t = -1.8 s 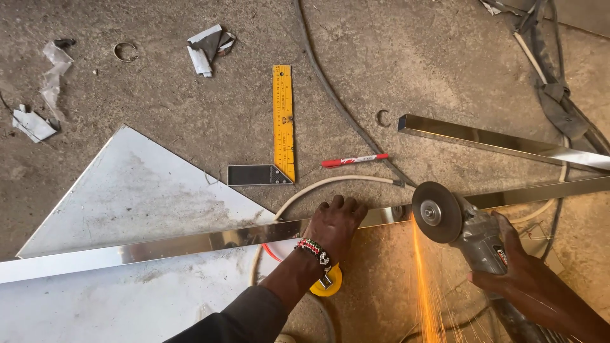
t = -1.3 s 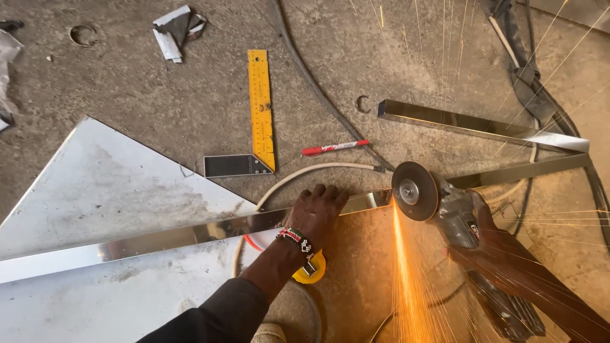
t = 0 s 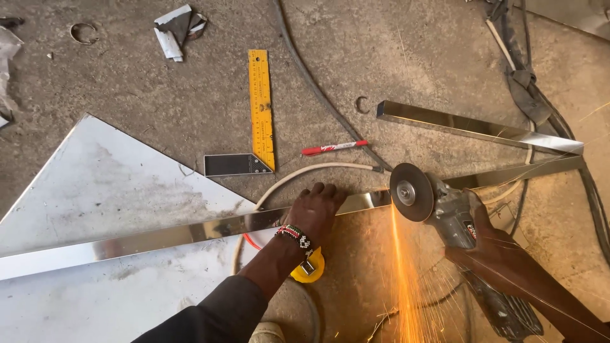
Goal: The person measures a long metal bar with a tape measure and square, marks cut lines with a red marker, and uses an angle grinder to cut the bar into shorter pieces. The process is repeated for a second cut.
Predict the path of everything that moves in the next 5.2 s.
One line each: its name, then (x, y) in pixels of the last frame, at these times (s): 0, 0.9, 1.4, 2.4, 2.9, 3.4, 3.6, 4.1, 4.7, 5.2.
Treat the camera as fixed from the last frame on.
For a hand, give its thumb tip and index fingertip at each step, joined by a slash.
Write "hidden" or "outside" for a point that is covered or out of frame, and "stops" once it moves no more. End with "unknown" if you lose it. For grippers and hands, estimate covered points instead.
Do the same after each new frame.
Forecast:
angle grinder: (454, 221) (461, 241) (455, 236) (451, 228) (449, 227) (455, 219) (468, 226) (458, 250) (452, 234) (450, 221)
left hand: (323, 212)/(346, 193) (330, 213)/(351, 197) (333, 214)/(351, 196) (335, 218)/(350, 198) (336, 220)/(352, 196) (342, 222)/(340, 202) (331, 220)/(337, 208) (326, 215)/(346, 205) (329, 220)/(348, 206) (333, 219)/(348, 207)
right hand: (442, 248)/(472, 191) (452, 273)/(477, 207) (448, 268)/(475, 208) (467, 228)/(467, 215) (438, 252)/(476, 205) (444, 248)/(483, 197) (456, 257)/(489, 192) (450, 281)/(476, 216) (446, 266)/(476, 211) (441, 253)/(474, 197)

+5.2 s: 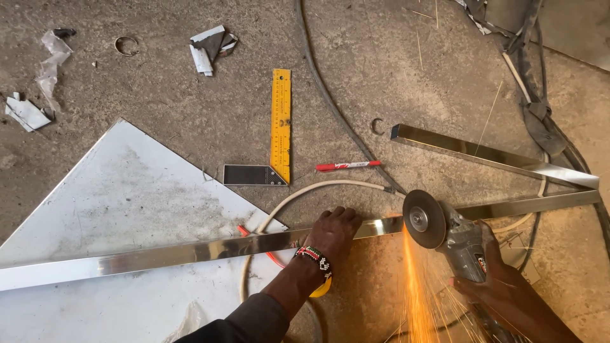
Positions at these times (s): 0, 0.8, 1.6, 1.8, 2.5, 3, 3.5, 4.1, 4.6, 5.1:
angle grinder: (461, 248) (463, 261) (474, 260) (471, 274) (464, 266) (462, 252) (464, 263) (461, 258) (484, 270) (491, 282)
left hand: (343, 236)/(359, 225) (340, 237)/(360, 225) (340, 236)/(351, 228) (338, 234)/(359, 222) (342, 237)/(365, 222) (345, 237)/(361, 226) (347, 239)/(362, 225) (345, 240)/(365, 223) (440, 331)/(444, 297) outside/(452, 322)
right hand: (450, 279)/(486, 225) (458, 294)/(493, 238) (461, 295)/(494, 232) (460, 304)/(492, 241) (455, 299)/(487, 239) (451, 282)/(483, 234) (455, 298)/(488, 239) (454, 288)/(481, 227) (469, 287)/(490, 266) (473, 280)/(489, 279)

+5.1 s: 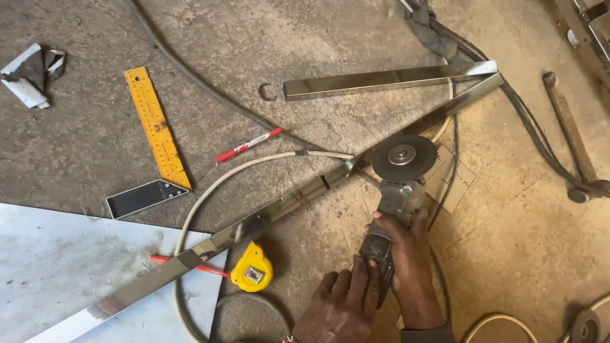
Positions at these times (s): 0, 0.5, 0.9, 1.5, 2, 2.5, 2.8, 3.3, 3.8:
angle grinder: (396, 205) (388, 193) (392, 196) (478, 204) (489, 202) (492, 200) (487, 197) (498, 196) (500, 196)
long shiny metal bar: (181, 264) (181, 264) (181, 264) (181, 264) (211, 248) (227, 236) stops
short shiny metal bar: (424, 124) (424, 124) (424, 124) (424, 124) (424, 124) (424, 124) (429, 117) (422, 90) (409, 93)
left hand: (370, 285)/(370, 260) (368, 283)/(371, 254) (383, 305)/(368, 252) (311, 230)/(317, 212) (277, 211)/(275, 195) (308, 186)/(314, 179) (357, 176)/(361, 151) (327, 115)/(338, 103) (405, 201)/(396, 193)
right hand: (377, 211)/(400, 202) (372, 199)/(392, 187) (379, 204)/(385, 189) (458, 225)/(454, 220) (468, 217)/(485, 217) (471, 214)/(491, 219) (462, 216)/(485, 220) (472, 211)/(505, 210) (476, 210)/(504, 212)

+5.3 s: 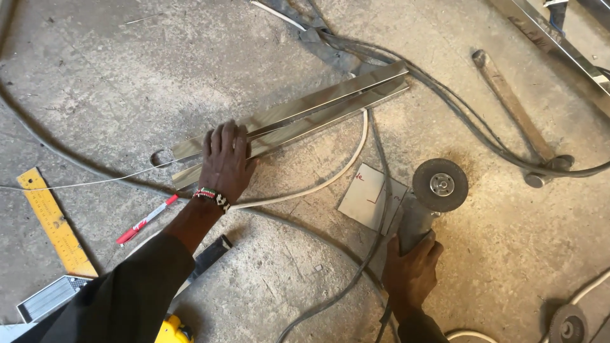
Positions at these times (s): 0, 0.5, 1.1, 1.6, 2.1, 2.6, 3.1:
angle grinder: (419, 217) (418, 219) (415, 221) (410, 227) (410, 227) (407, 225) (397, 238)
red marker: (147, 219) (147, 219) (147, 219) (157, 212) (43, 236) (89, 249) (74, 244)
yellow try square: (59, 231) (59, 231) (59, 231) (59, 231) (59, 231) (51, 224) (51, 211)
thin straw stick: (119, 178) (110, 187) (20, 240) (163, 209) (85, 237) (130, 231) (128, 183)
left hand: (259, 160)/(241, 127) (161, 171)/(162, 155) (95, 194)/(107, 192) (152, 224)/(142, 214) (43, 257)/(35, 255) (85, 260)/(56, 259) (59, 266)/(59, 260)
right hand: (395, 238)/(430, 233) (395, 239)/(430, 236) (395, 241)/(430, 239) (394, 241)/(427, 243) (398, 238)/(431, 241) (398, 238)/(430, 240) (360, 273)/(388, 267)

